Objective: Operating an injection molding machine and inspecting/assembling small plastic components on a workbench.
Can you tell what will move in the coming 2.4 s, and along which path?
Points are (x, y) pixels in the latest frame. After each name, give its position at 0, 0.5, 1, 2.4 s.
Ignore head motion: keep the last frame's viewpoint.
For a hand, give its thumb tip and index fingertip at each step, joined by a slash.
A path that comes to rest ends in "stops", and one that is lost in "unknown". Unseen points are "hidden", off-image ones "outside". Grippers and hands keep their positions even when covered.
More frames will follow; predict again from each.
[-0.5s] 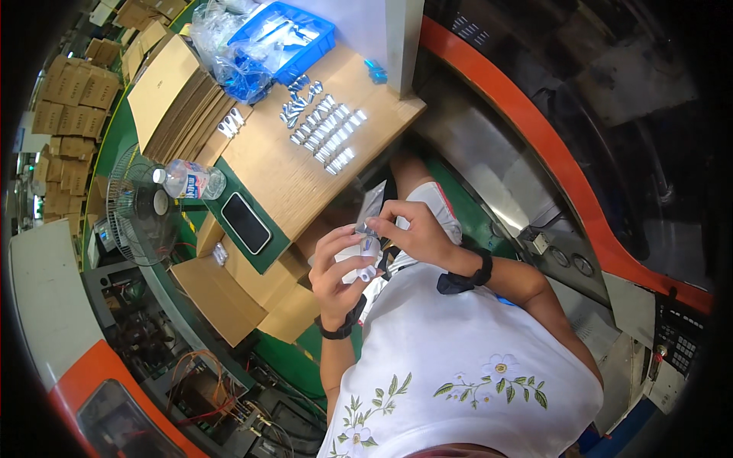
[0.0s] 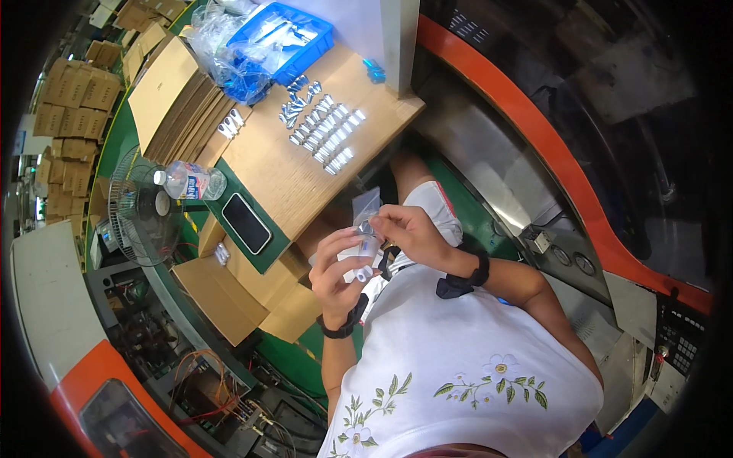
small clear plastic bag: (366, 213) (372, 211) (368, 219) (355, 239)
silver and white plastic part: (362, 271) (359, 272) (348, 265) (330, 255)
left hand: (378, 268)/(366, 258) (381, 269)/(364, 258) (364, 260)/(349, 250) (344, 251)/(322, 246)
right hand: (372, 223)/(372, 235) (373, 228)/(374, 238) (370, 235)/(372, 239) (368, 257)/(373, 255)

